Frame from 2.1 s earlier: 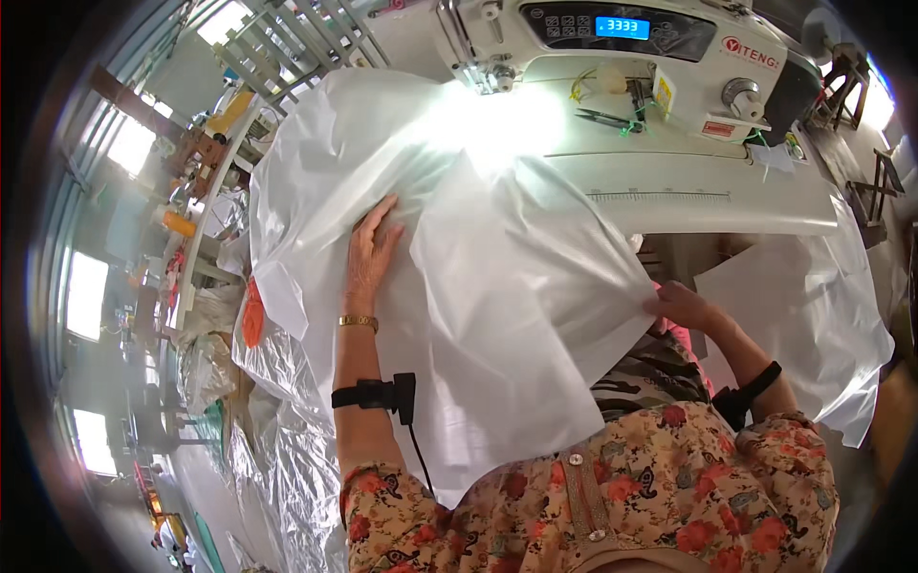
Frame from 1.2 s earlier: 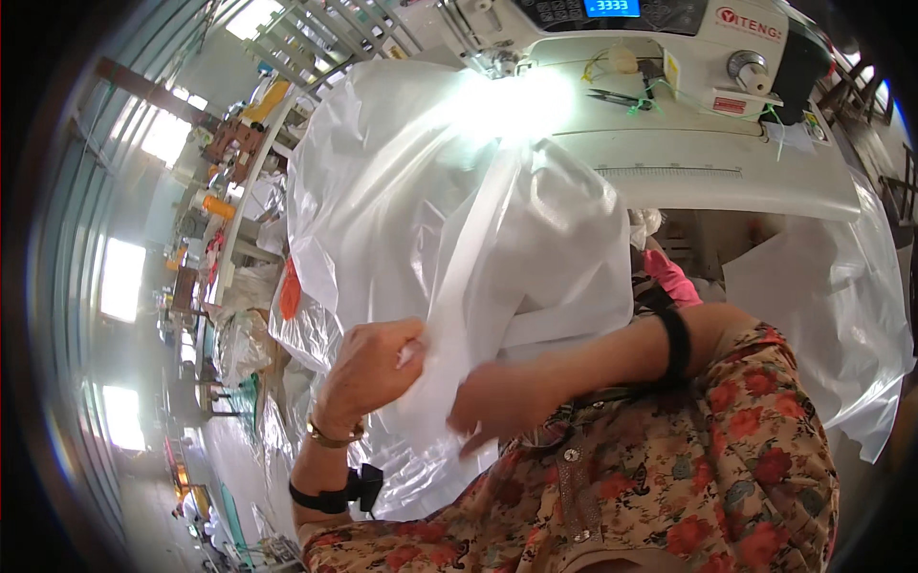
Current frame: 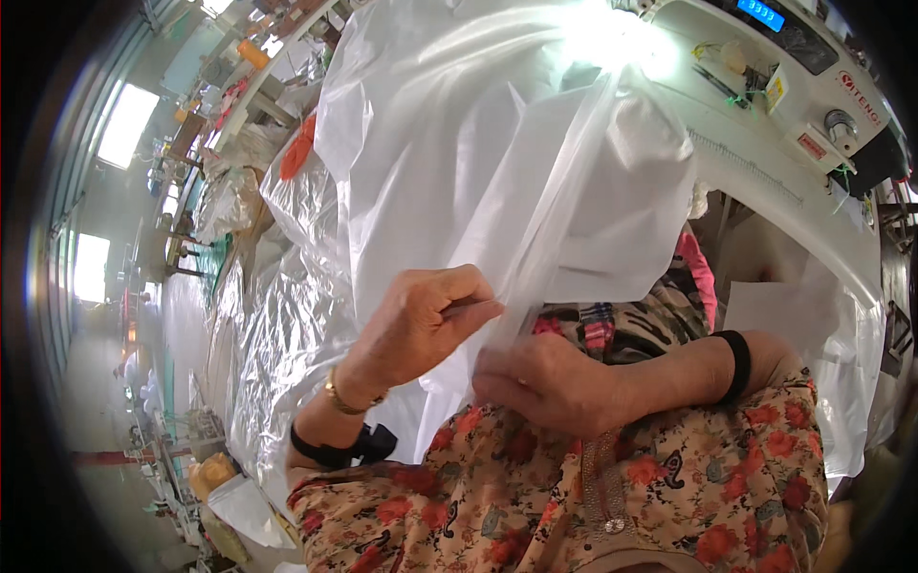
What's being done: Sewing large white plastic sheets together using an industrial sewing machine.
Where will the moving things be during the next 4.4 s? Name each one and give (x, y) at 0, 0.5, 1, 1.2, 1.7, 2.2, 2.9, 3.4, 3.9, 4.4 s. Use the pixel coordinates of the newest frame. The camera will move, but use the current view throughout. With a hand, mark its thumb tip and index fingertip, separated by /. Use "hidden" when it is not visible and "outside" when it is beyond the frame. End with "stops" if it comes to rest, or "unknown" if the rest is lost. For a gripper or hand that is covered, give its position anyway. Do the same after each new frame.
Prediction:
large white plastic sheet: (488, 179) (480, 203) (487, 215) (485, 222) (462, 243) (461, 237) (453, 237) (455, 234) (450, 210) (418, 134)
left hand: (489, 307)/(467, 306) (475, 336)/(470, 333) (440, 318)/(439, 326) (396, 285)/(396, 297) (329, 232)/(325, 237) (467, 346)/(460, 343) (479, 359)/(487, 351) (481, 353)/(476, 358) (421, 324)/(420, 332) (392, 361)/(400, 337)
right hand: (482, 388)/(492, 387) (465, 417)/(476, 409) (497, 410)/(505, 396) (528, 321)/(529, 311) (504, 435)/(505, 425) (448, 442)/(452, 434) (450, 441)/(455, 429) (441, 441)/(440, 433) (488, 378)/(473, 348) (443, 251)/(445, 214)

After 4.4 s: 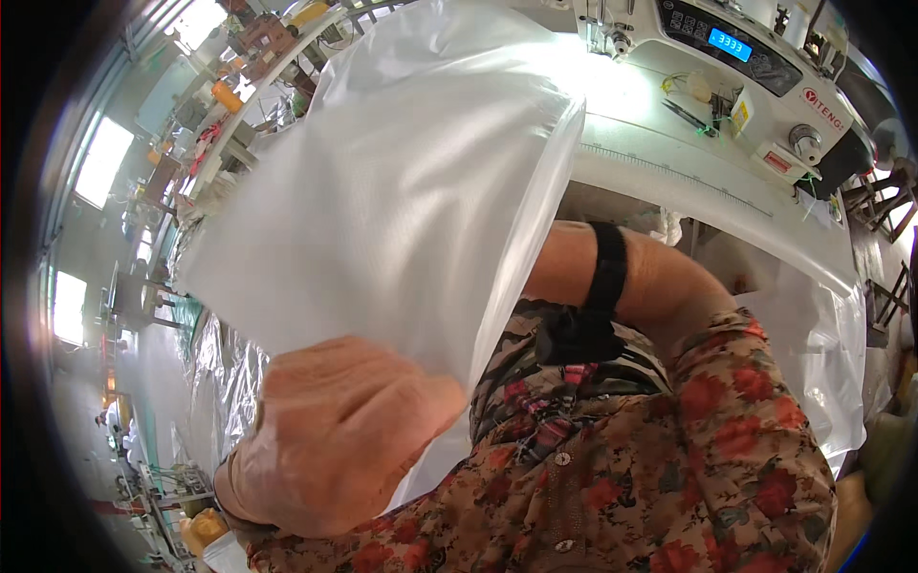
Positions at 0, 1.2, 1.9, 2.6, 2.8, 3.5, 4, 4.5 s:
large white plastic sheet: (409, 193) (445, 287) (440, 284) (430, 246) (431, 236) (441, 208) (454, 181) (460, 143)
left hand: (424, 427)/(432, 405) (487, 423)/(476, 418) (478, 417)/(469, 389) (474, 406)/(477, 390) (462, 404)/(465, 391) (454, 406)/(459, 393) (493, 409)/(501, 393) (508, 380)/(508, 376)
right hand: (433, 304)/(430, 267) (502, 400)/(497, 396) (484, 385)/(491, 372) (519, 298)/(537, 280) (536, 251)/(549, 240) (567, 162)/(575, 143) (572, 119)/(585, 101) (573, 119)/(589, 110)

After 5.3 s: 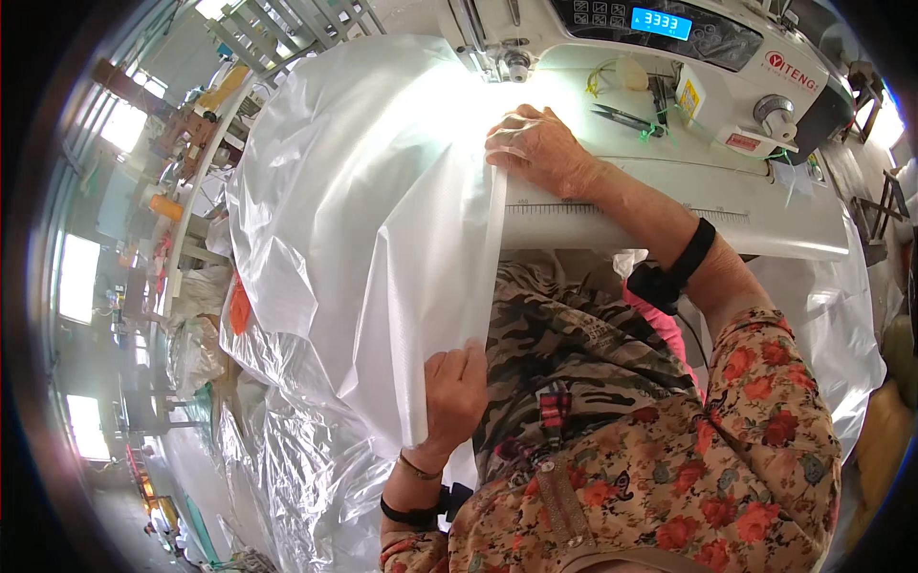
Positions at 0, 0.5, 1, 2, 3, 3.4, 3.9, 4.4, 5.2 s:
large white plastic sheet: (373, 229) (374, 223) (367, 226) (346, 218) (357, 198) (351, 200) (347, 208) (385, 220) (361, 282)
left hand: (473, 364)/(478, 344) (479, 360)/(488, 338) (492, 319)/(490, 326) (500, 161)/(500, 161) (498, 168)/(492, 156) (489, 143)/(472, 125) (496, 146)/(473, 123) (288, 172)/(265, 149) (296, 287)/(264, 254)
right hand: (493, 163)/(494, 151) (485, 185)/(491, 162) (493, 182)/(504, 148) (521, 151)/(517, 142) (527, 171)/(523, 165) (524, 174)/(513, 162) (521, 166)/(514, 153) (517, 161)/(514, 150) (521, 195)/(509, 178)

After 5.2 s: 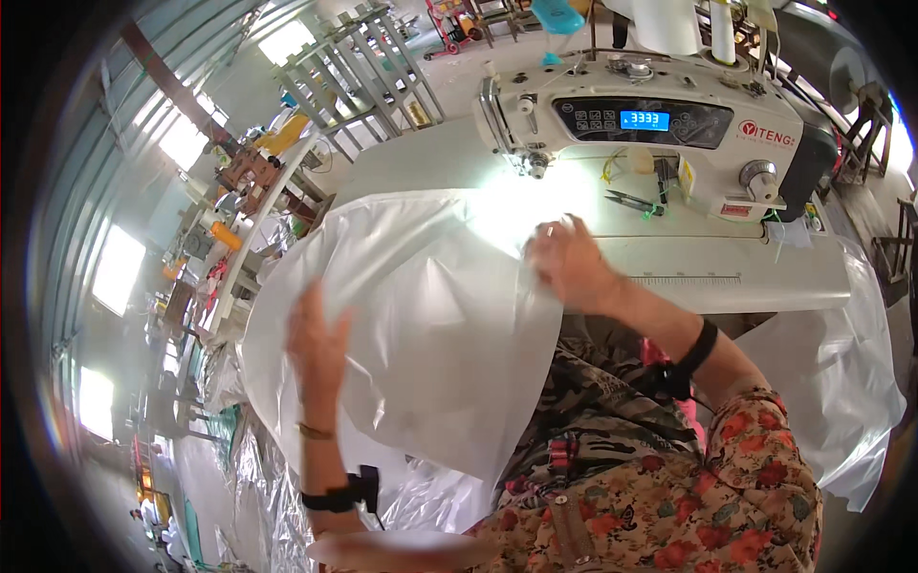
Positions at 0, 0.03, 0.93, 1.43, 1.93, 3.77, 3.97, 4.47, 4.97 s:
large white plastic sheet: (409, 329) (408, 331) (402, 350) (423, 350) (423, 354) (432, 321) (437, 324) (427, 330) (430, 341)
left hand: (356, 324)/(333, 293) (377, 331)/(357, 297) (395, 332)/(389, 303) (551, 372)/(544, 364) (394, 389)/(368, 374) (393, 340)/(423, 335) (353, 291)/(398, 271) (484, 433)/(471, 421) (473, 368)/(476, 340)
right hand: (545, 269)/(536, 254) (539, 286)/(529, 270) (551, 413)/(519, 397) (625, 426)/(617, 419) (614, 415)/(609, 407) (520, 217)/(518, 219) (509, 224)/(503, 228) (540, 417)/(536, 428) (565, 381)/(562, 388)

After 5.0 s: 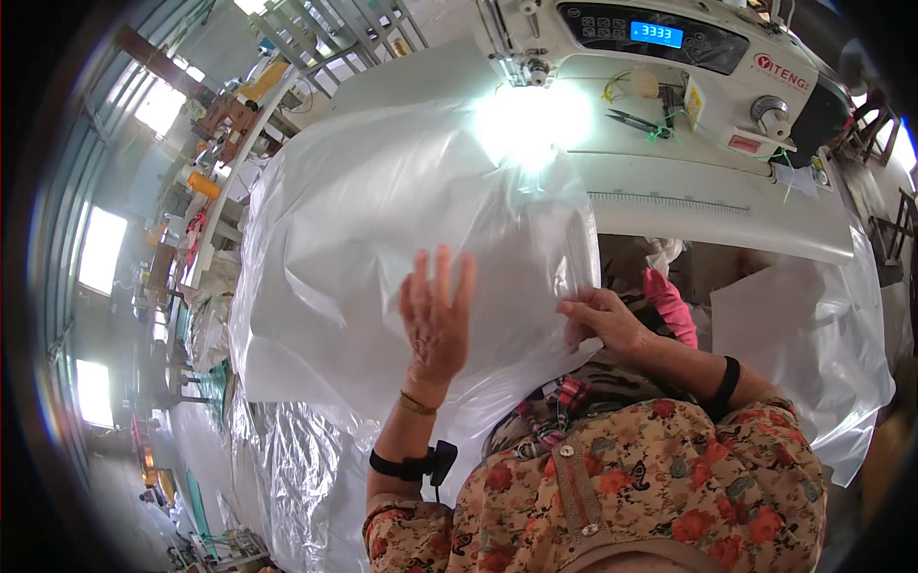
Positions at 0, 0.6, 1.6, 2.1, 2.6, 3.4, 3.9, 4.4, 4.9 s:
large white plastic sheet: (416, 265) (440, 254) (428, 249) (438, 240) (444, 230) (423, 236) (400, 242) (399, 235) (382, 223)
left hand: (463, 292)/(467, 259) (433, 240)/(424, 253) (495, 293)/(482, 288) (487, 286)/(500, 290) (471, 269)/(473, 275) (509, 269)/(510, 274) (522, 277)/(520, 284) (506, 282)/(508, 292) (467, 271)/(466, 274)
right hand: (562, 308)/(559, 316) (550, 296)/(538, 298) (543, 309)/(545, 307) (494, 337)/(502, 320) (505, 281)/(509, 252) (575, 282)/(577, 282) (535, 329)/(550, 326) (504, 376)/(517, 364) (441, 318)/(440, 314)

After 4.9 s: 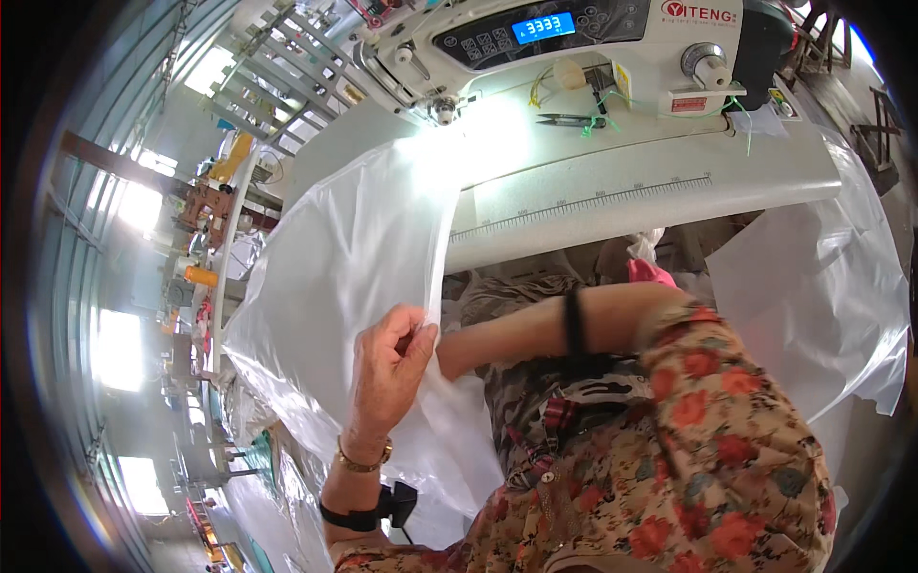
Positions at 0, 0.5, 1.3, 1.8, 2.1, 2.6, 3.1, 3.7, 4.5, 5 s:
large white plastic sheet: (351, 294) (355, 307) (349, 326) (359, 326) (356, 325) (359, 327) (374, 324) (373, 317) (376, 319) (372, 328)
left hand: (427, 327)/(427, 330) (448, 358)/(448, 355) (455, 359)/(447, 332) (466, 338)/(454, 328) (455, 336)/(451, 330) (452, 353)/(443, 320) (518, 325)/(516, 311) (525, 334)/(519, 305) (511, 321)/(511, 301) (501, 306)/(502, 302)
right hand: (436, 360)/(435, 357) (483, 350)/(477, 348) (474, 164)/(475, 161) (481, 168)/(477, 167) (478, 163)/(469, 166) (471, 166)/(463, 163) (476, 159)/(470, 159) (485, 168)/(489, 147) (482, 163)/(492, 155) (481, 167)/(485, 160)

